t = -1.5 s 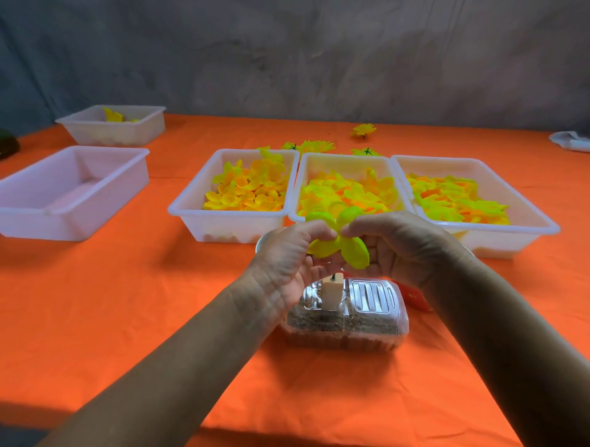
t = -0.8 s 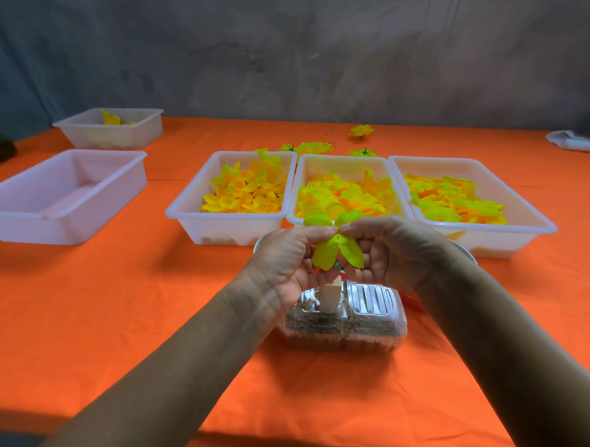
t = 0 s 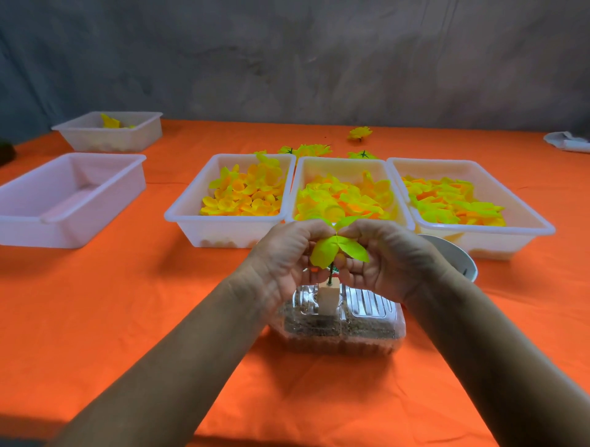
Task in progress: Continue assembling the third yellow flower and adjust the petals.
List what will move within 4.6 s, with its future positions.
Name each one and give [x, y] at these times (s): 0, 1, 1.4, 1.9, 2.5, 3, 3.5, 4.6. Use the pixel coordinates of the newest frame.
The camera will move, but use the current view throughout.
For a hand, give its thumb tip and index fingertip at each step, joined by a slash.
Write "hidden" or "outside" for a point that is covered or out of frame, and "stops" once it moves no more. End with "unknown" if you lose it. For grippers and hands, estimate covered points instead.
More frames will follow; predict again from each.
small yellow four-petal piece: [336, 242] [331, 267] [332, 267] [330, 278] [331, 284] stops
left hand: [335, 234]/[335, 236] [331, 261]/[333, 262] [329, 261]/[335, 261] [327, 271]/[330, 270] [317, 265]/[308, 244] [334, 270]/[334, 261] [335, 272]/[335, 270] [335, 272]/[333, 272]
right hand: [331, 236]/[331, 237] [329, 264]/[335, 258] [331, 266]/[331, 256] [328, 276]/[330, 267] [334, 274]/[340, 242] [357, 251]/[356, 249] [341, 249]/[333, 244] [338, 239]/[331, 237]

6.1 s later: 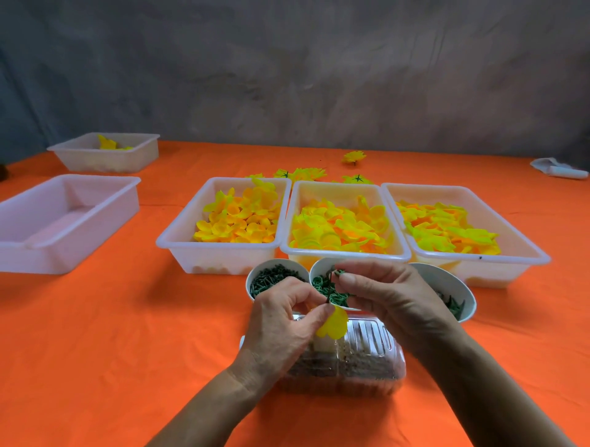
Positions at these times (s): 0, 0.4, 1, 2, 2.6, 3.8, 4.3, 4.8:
green plastic ring spacer: [337, 275] [335, 276] [329, 267] [329, 275] [327, 279] [326, 282] [328, 279] [327, 270]
left hand: [334, 305]/[330, 308] [335, 295]/[333, 289] [339, 277]/[336, 278] [338, 286]/[337, 283] [336, 289]/[324, 280] [324, 286]/[325, 276] [325, 281]/[323, 272] [325, 271]/[325, 266]
right hand: [344, 282]/[330, 268] [340, 292]/[335, 274] [328, 280]/[328, 266] [324, 285]/[331, 272] [320, 290]/[325, 280] [322, 293]/[326, 281] [326, 286]/[329, 273] [327, 276]/[325, 263]

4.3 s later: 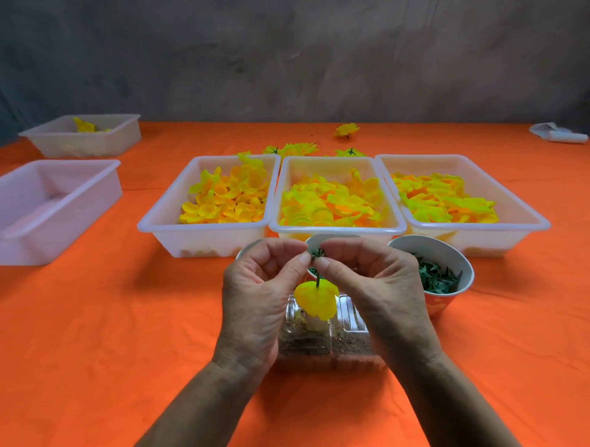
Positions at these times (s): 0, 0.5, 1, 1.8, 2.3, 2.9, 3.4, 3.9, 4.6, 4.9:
green plastic ring spacer: [315, 254] [314, 245] [315, 251] [314, 261] [315, 265] [317, 276] stops
left hand: [312, 257]/[310, 248] [312, 246]/[311, 241] [309, 251]/[315, 244] [310, 264]/[317, 256] [311, 266]/[316, 258] [314, 278]/[317, 276] [318, 278]/[317, 271] [316, 277]/[315, 268] [316, 281]/[315, 273] [317, 284]/[314, 277]
right hand: [313, 263]/[316, 248] [314, 251]/[311, 238] [314, 255]/[312, 245] [310, 268]/[311, 259] [308, 272]/[311, 262] [312, 281]/[315, 277] [315, 288]/[317, 274] [315, 280]/[310, 272] [321, 271]/[317, 267] [316, 286]/[312, 268]

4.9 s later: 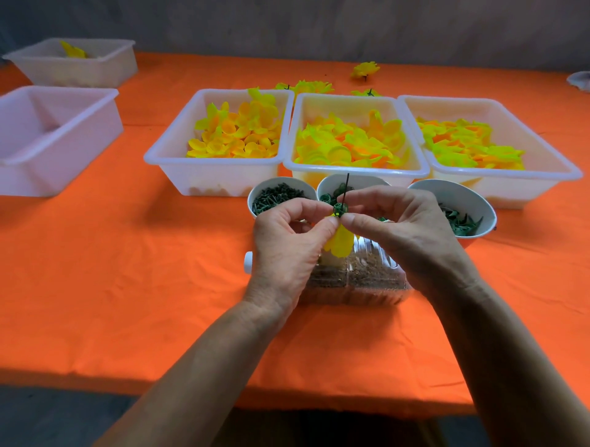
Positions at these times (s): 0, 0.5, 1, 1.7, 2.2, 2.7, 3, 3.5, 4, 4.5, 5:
small yellow four-petal piece: [340, 239] [338, 238] [338, 238] [338, 238] [338, 238] [337, 231] [337, 230] [339, 228] [344, 226] stops
green plastic ring spacer: [339, 209] [340, 209] [339, 216] [338, 217] [336, 220] [336, 219] [336, 216] [342, 192] [344, 178] [346, 177] [345, 183]
left hand: [339, 217]/[337, 209] [339, 213]/[340, 203] [336, 214]/[340, 210] [333, 217]/[334, 212] [339, 229]/[331, 214] [341, 226]/[337, 212] [341, 226]/[337, 214] [339, 230]/[341, 215] stops
right hand: [338, 218]/[336, 200] [339, 217]/[337, 197] [340, 225]/[333, 211] [337, 225]/[333, 213] [340, 228]/[339, 208] [333, 224]/[332, 209] [333, 222]/[333, 200] [337, 198]/[340, 182] [337, 189]/[342, 171] [341, 189]/[347, 168] [338, 196]/[345, 175]

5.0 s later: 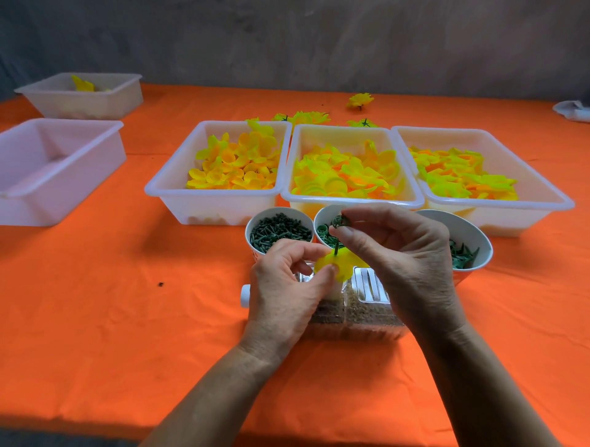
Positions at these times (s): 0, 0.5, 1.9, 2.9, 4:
green plastic ring spacer: [339, 221] [335, 248] [333, 246] [334, 250] [334, 256]
left hand: [335, 265]/[336, 251] [338, 261]/[334, 251] [331, 245]/[333, 248] [327, 250]/[325, 263] [330, 244]/[333, 242]
right hand: [333, 234]/[339, 214] [332, 257]/[335, 241] [329, 250]/[328, 238] [328, 256]/[332, 250] [335, 252]/[333, 248]

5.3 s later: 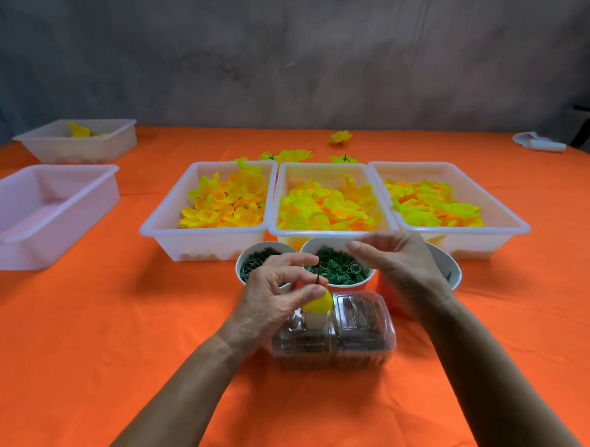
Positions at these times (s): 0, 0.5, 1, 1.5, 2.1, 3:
larger yellow four-petal piece: hidden hidden [331, 206] [356, 177] [318, 199] [331, 234]
left hand: [327, 290]/[328, 283] [327, 289]/[329, 285] [332, 286]/[328, 287] [297, 250]/[305, 243] [311, 195]/[307, 187] [326, 219]/[326, 213]
right hand: [347, 245]/[347, 247] [323, 219]/[321, 210] [342, 198]/[354, 204] [359, 180]/[364, 177] [326, 192]/[318, 189] [326, 233]/[323, 225]

